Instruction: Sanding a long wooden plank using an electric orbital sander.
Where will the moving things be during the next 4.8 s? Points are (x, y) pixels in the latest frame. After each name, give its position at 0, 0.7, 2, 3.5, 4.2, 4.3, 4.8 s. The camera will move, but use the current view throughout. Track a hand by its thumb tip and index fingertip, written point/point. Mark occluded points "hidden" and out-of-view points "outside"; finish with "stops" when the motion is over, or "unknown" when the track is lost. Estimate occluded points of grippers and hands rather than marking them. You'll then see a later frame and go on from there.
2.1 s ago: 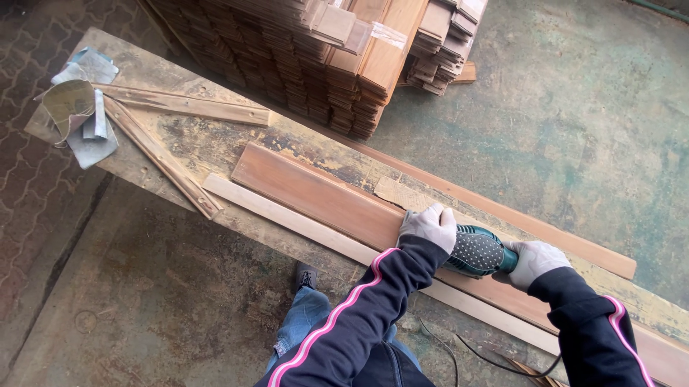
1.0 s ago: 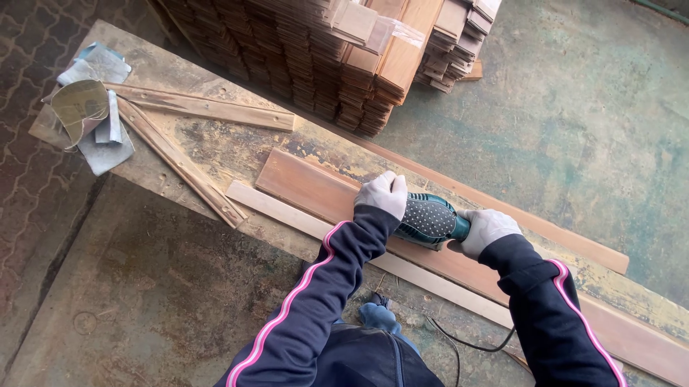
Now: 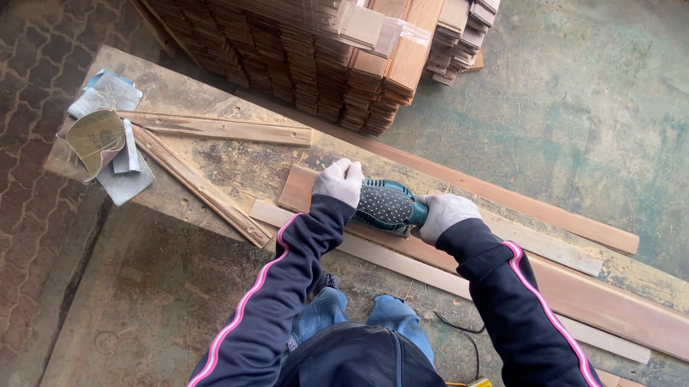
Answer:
teal electric orbital sander: (384, 205) (332, 180) (315, 188) (662, 317) (642, 312) (639, 313) (614, 308)
left hand: (358, 164)/(358, 173) (304, 138)/(310, 151) (290, 141)/(292, 157) (653, 278)/(639, 288) (625, 272)/(612, 283) (622, 272)/(608, 283) (591, 268)/(581, 277)
right hand: (415, 229)/(416, 210) (372, 204)/(371, 191) (372, 220)/(369, 208) (674, 340)/(665, 314) (650, 332)/(645, 309) (648, 332)/(643, 309) (623, 328)/(622, 305)

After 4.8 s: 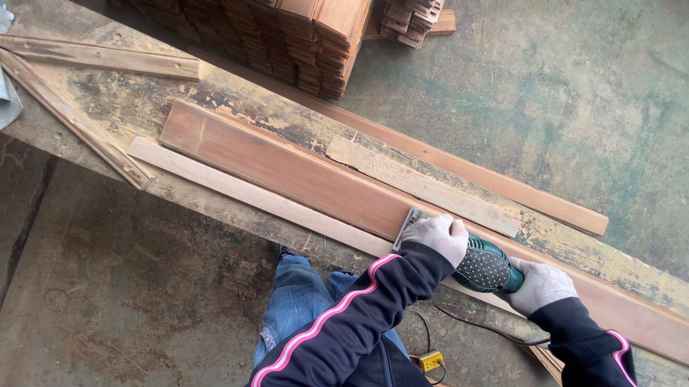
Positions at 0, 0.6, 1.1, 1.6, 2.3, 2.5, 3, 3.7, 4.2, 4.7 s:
teal electric orbital sander: (481, 267) (429, 255) (384, 230) (337, 208) (265, 174) (245, 165) (185, 139) (129, 112) (100, 96) (268, 181)
left hand: (457, 222)/(451, 233) (400, 207)/(398, 219) (354, 183)/(354, 195) (303, 160)/(308, 173) (233, 125)/(242, 140) (213, 115)/(224, 130) (158, 87)/(167, 105) (99, 60)/(112, 84) (82, 61)/(91, 69) (255, 139)/(255, 148)
right hand: (491, 289)/(500, 268) (440, 279)/(452, 258) (396, 254)/(414, 233) (349, 234)/(369, 210) (285, 202)/(299, 174) (268, 192)/(282, 170) (209, 166)/(230, 144) (155, 137)/(173, 117) (135, 129)/(147, 120) (286, 207)/(295, 194)

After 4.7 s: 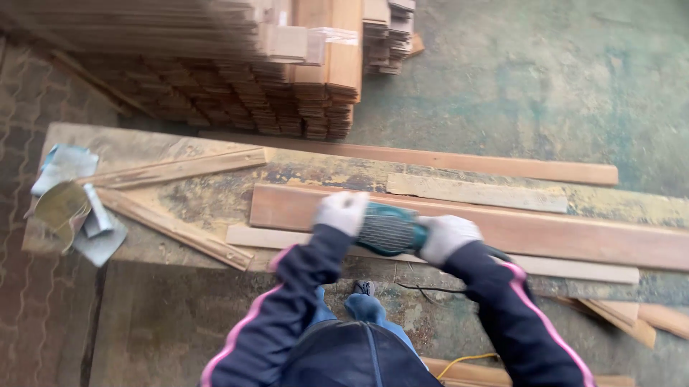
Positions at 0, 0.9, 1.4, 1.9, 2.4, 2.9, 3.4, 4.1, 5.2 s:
teal electric orbital sander: (386, 230) (451, 224) (395, 215) (349, 205) (320, 201) (279, 191) (256, 197) (511, 258) (455, 246)
left hand: (364, 197)/(359, 204) (416, 186)/(413, 197) (356, 181)/(359, 190) (312, 171)/(319, 182) (285, 166)/(291, 178) (248, 164)/(251, 171) (229, 174)/(232, 174) (491, 223)/(474, 234) (425, 215)/(422, 225)
right hand: (416, 247)/(415, 234) (471, 246)/(475, 224) (419, 238)/(421, 216) (377, 227)/(377, 205) (350, 218)/(345, 196) (314, 206)/(313, 189) (304, 212)/(305, 204) (526, 277)/(528, 256) (475, 270)/(475, 247)

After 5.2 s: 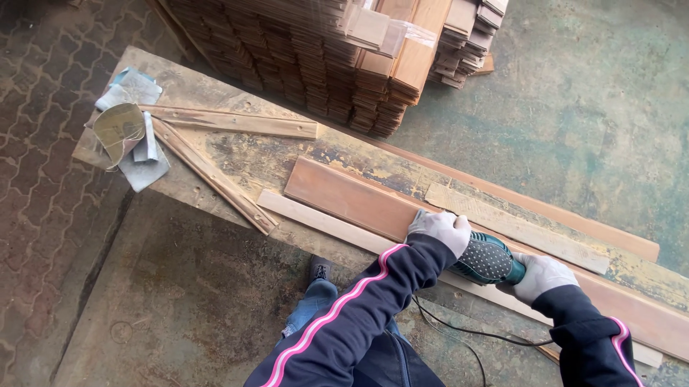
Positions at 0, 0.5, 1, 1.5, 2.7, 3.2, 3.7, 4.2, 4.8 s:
teal electric orbital sander: (483, 258) (419, 230) (366, 208) (309, 189) (286, 164) (275, 158) (263, 164) (300, 175) (305, 157)
left hand: (462, 218)/(455, 228) (395, 196)/(393, 201) (342, 167)/(343, 180) (286, 146)/(289, 163) (264, 124)/(264, 145) (251, 119)/(252, 141) (240, 125)/(242, 142) (276, 133)/(278, 149) (281, 116)/(283, 136)
right hand: (497, 287)/(502, 265) (437, 259)/(445, 239) (394, 234)/(396, 218) (340, 212)/(344, 195) (311, 188)/(318, 176) (303, 181)/(312, 174) (291, 188)/(301, 176) (329, 200)/(332, 186) (329, 185)/(340, 175)

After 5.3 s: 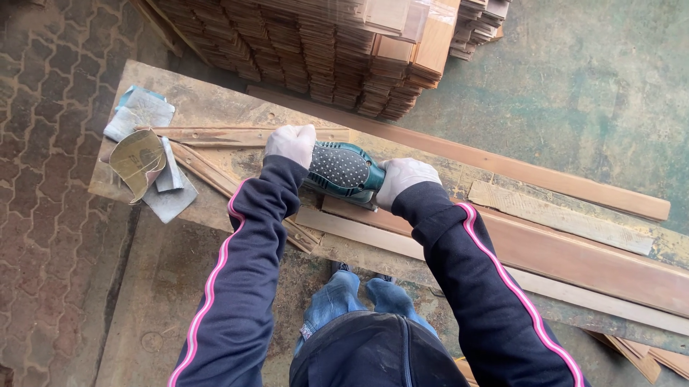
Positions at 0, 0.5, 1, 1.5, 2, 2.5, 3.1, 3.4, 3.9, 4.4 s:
teal electric orbital sander: (339, 169) (323, 184) (358, 198) (426, 222) (447, 224) (428, 212) (402, 206) (386, 201) (363, 195) (337, 190)
left hand: (308, 127)/(310, 147) (291, 143)/(294, 160) (327, 155)/(326, 171) (394, 180)/(391, 195) (421, 183)/(416, 192) (402, 173)/(398, 182) (376, 166)/(375, 177) (359, 163)/(360, 175) (331, 156)/(334, 169) (304, 151)/(306, 162)
right hand: (373, 197)/(381, 183) (359, 207)/(365, 192) (398, 221)/(403, 211) (451, 249)/(457, 232) (462, 250)/(467, 232) (445, 239)/(452, 217) (431, 228)/(430, 206) (418, 222)/(416, 202) (396, 214)/(394, 197) (374, 213)/(372, 197)

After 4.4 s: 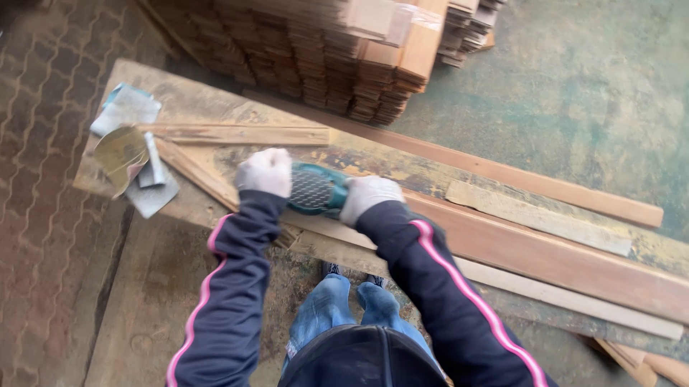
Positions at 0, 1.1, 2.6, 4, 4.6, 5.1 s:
teal electric orbital sander: (312, 190) (584, 279) (443, 229) (357, 182) (352, 192) (392, 223)
left hand: (279, 153)/(284, 163) (563, 241)/(549, 248) (418, 192)/(413, 199) (325, 146)/(327, 161) (319, 154)/(323, 169) (356, 184)/(362, 199)
right hand: (348, 212)/(348, 197) (586, 301)/(593, 277) (481, 257)/(478, 239) (397, 208)/(400, 198) (400, 215)/(396, 206) (427, 246)/(421, 227)

